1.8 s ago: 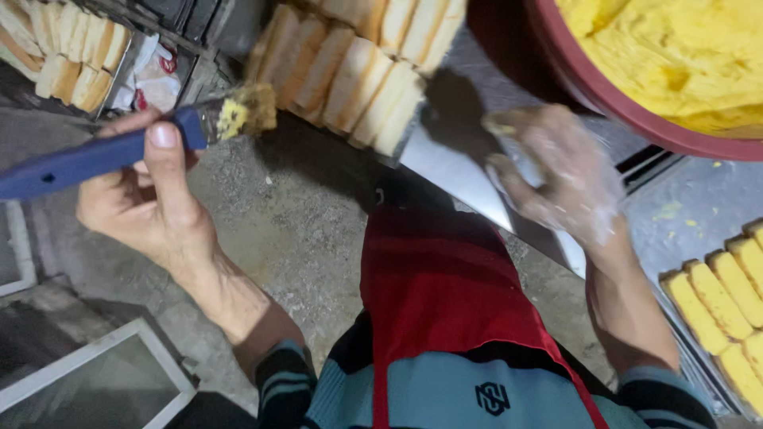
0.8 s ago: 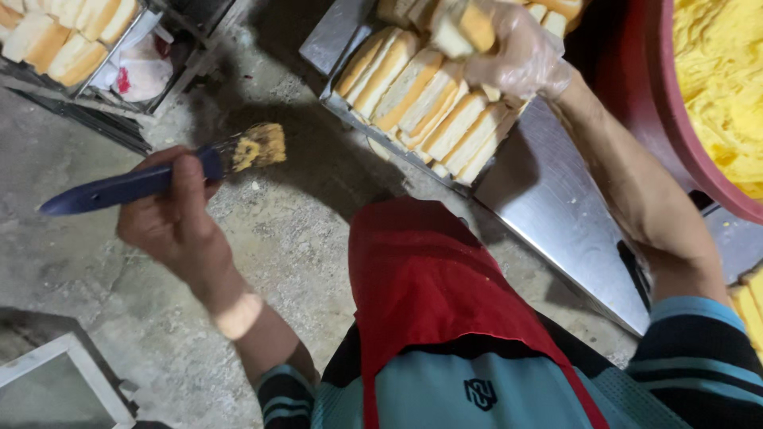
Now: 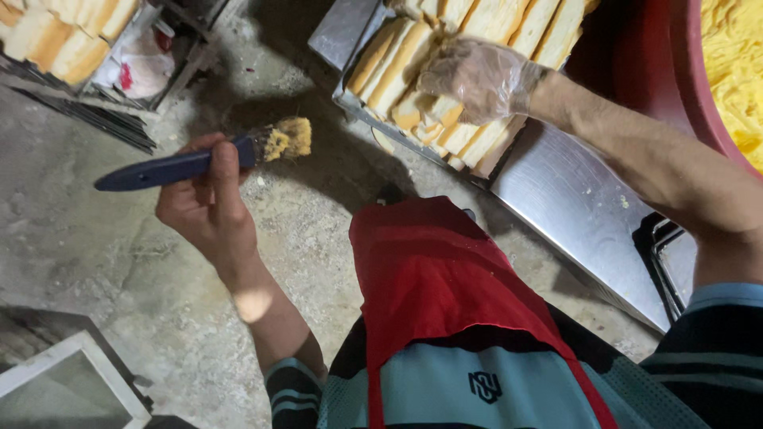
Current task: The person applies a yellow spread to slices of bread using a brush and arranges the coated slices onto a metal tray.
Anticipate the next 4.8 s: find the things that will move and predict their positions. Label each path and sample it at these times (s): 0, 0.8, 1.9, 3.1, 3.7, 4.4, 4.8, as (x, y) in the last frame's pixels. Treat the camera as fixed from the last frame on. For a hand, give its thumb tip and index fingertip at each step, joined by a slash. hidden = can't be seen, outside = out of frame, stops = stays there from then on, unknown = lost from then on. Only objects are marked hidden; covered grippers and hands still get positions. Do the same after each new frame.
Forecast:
blue-handled brush: (203, 162) (227, 178) (545, 135) (723, 195) (722, 190) (721, 353) (731, 208)
long bread slice: hidden hidden (626, 319) (697, 355) (679, 318) (672, 286) (710, 340)
left hand: (221, 149)/(219, 142) (237, 164)/(236, 159) (568, 155)/(531, 130) (723, 220)/(705, 209) (733, 207)/(720, 199) (733, 348)/(759, 346) (731, 211)/(729, 205)
right hand: (451, 111)/(422, 96) (460, 124)/(415, 90) (620, 319)/(668, 319) (729, 375)/(717, 344) (722, 339)/(703, 300) (713, 298)/(696, 264) (750, 349)/(722, 305)

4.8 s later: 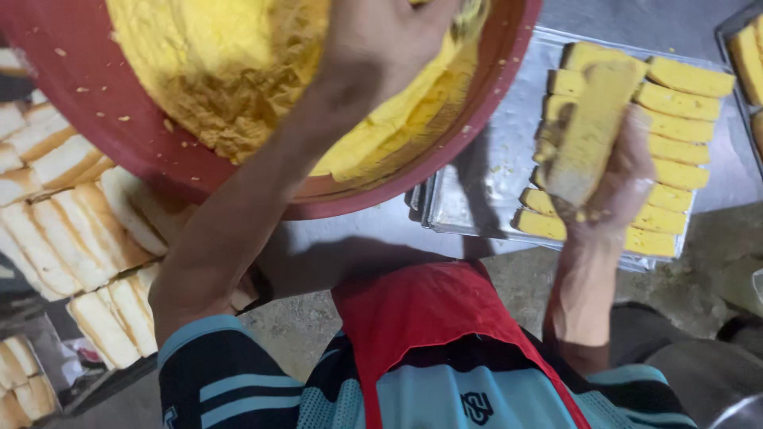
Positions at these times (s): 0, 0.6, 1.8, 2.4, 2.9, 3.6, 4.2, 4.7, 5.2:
blue-handled brush: (463, 10) (445, 99) hidden (445, 39) (567, 73) (447, 19) (512, 184) (529, 44) (520, 124)
long bread slice: (593, 133) (581, 106) (574, 153) (585, 125) (589, 123) (599, 126) (593, 96) (570, 117) (555, 132)
left hand: (464, 14)/(459, 8) (476, 129)/(475, 99) (472, 22)/(463, 16) (463, 50)/(469, 37) (587, 109)/(603, 89) (463, 42)/(450, 45) (522, 195)/(546, 162) (532, 91)/(538, 81) unknown
right hand: (636, 109)/(579, 85) (626, 90)/(581, 62) (628, 124)/(568, 108) (614, 110)/(579, 72) (602, 83)/(559, 56) (654, 101)/(604, 84) (623, 70)/(576, 37) (587, 85)/(547, 64) (558, 123)/(531, 79)

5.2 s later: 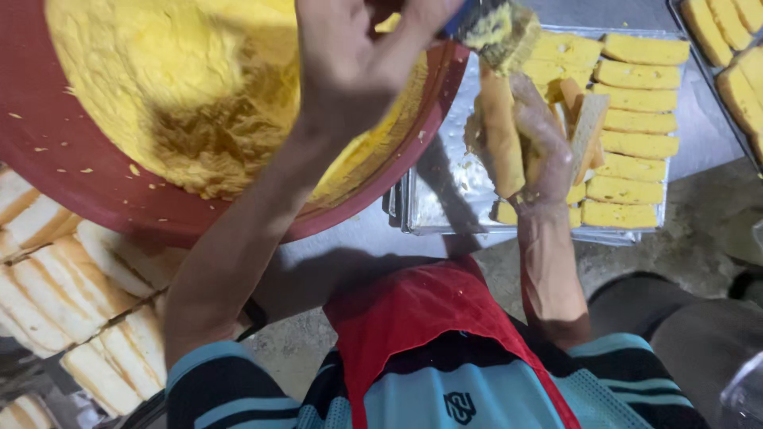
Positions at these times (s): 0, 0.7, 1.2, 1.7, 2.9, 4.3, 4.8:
blue-handled brush: (470, 119) (476, 216) (296, 95) (212, 154) (341, 19) (496, 178) (445, 66)
long bread slice: (501, 125) (521, 99) (534, 88) (441, 46) (486, 36) stops
long bread slice: (589, 138) (589, 138) (589, 138) (589, 138) (578, 135) (561, 76) (536, 95)
right hand: (518, 111)/(488, 69) (540, 79)/(512, 44) (561, 43)/(515, 37) (436, 61)/(422, 9) (621, 118)/(588, 86) (566, 46)/(531, 22) (551, 51)/(499, 40)

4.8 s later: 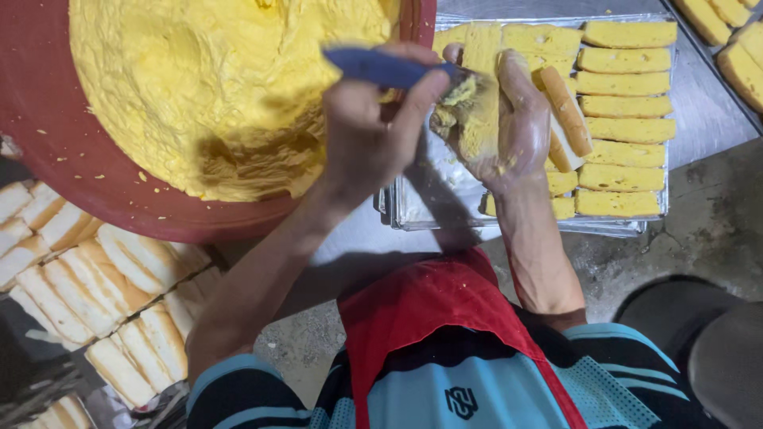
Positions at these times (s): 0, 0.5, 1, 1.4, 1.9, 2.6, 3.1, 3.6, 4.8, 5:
blue-handled brush: (411, 74) (447, 210) (422, 143) (371, 25) (337, 70) (462, 91) (466, 198) (436, 150) (223, 149) (233, 151)
long bread slice: (480, 93) (512, 84) (471, 103) (539, 124) (507, 116) (502, 100) (509, 86) (489, 92) (431, 89) (432, 78)
left hand: (443, 96)/(441, 78) (457, 207)/(478, 184) (451, 153)/(448, 131) (393, 31)/(375, 40) (362, 71)/(367, 61) (480, 86)/(479, 57) (485, 187)/(500, 168) (461, 162)/(467, 148) (262, 133)/(252, 126) (271, 142)/(258, 127)
right hand: (524, 51)/(473, 45) (550, 52)/(508, 24) (511, 80)/(471, 69) (593, 98)/(547, 92) (556, 95)/(526, 65) (531, 72)/(492, 55) (546, 49)/(503, 33) (528, 64)/(482, 54) (438, 108)/(443, 76) (446, 97)/(442, 43)

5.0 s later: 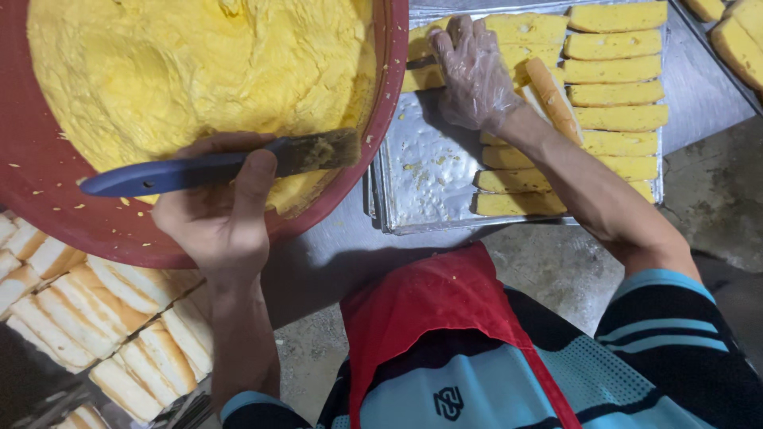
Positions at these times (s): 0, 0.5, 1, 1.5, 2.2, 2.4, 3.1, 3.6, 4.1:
blue-handled brush: (224, 168) (229, 171) (152, 164) (354, 22) (435, 111) (390, 11) (447, 130) (350, 89) (311, 37)
long bread slice: (423, 77) (429, 62) (437, 67) stops
long bread slice: (553, 101) (553, 101) (544, 81) (633, 64) (463, 118) (452, 124) (463, 121) (490, 83) (526, 104)
left hand: (263, 157)/(248, 143) (263, 160)/(251, 151) (169, 149)/(174, 141) (374, 22)/(358, 26) (450, 120)/(457, 93) (406, 62)/(411, 52) (448, 133)/(465, 115) (382, 109)/(377, 102) (323, 32)/(326, 32)
right hand: (440, 93)/(432, 39) (427, 83)/(429, 14) (524, 98)/(552, 69) (669, 49)/(644, 51) (509, 62)/(476, 33) (497, 74)/(466, 44) (497, 63)/(465, 42) (539, 43)/(494, 31) (575, 71)/(541, 59)

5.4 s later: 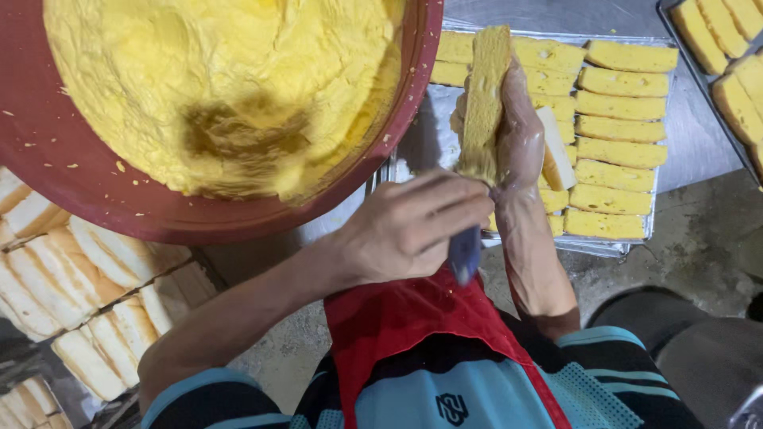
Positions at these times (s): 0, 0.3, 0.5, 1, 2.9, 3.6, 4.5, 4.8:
blue-handled brush: (471, 214) (405, 90) (369, 21) (361, 39) (362, 25) (470, 214) (314, 182) (307, 176)
long bread slice: (484, 105) (508, 119) (536, 125) (501, 115) (503, 139) (491, 123) (442, 96) (446, 85)
right hand: (520, 75)/(490, 53) (552, 95)/(494, 85) (569, 100)/(521, 92) (549, 90)/(511, 60) (515, 121)/(495, 84) (515, 94)/(487, 74) (442, 111)/(425, 80) (441, 101)/(427, 69)

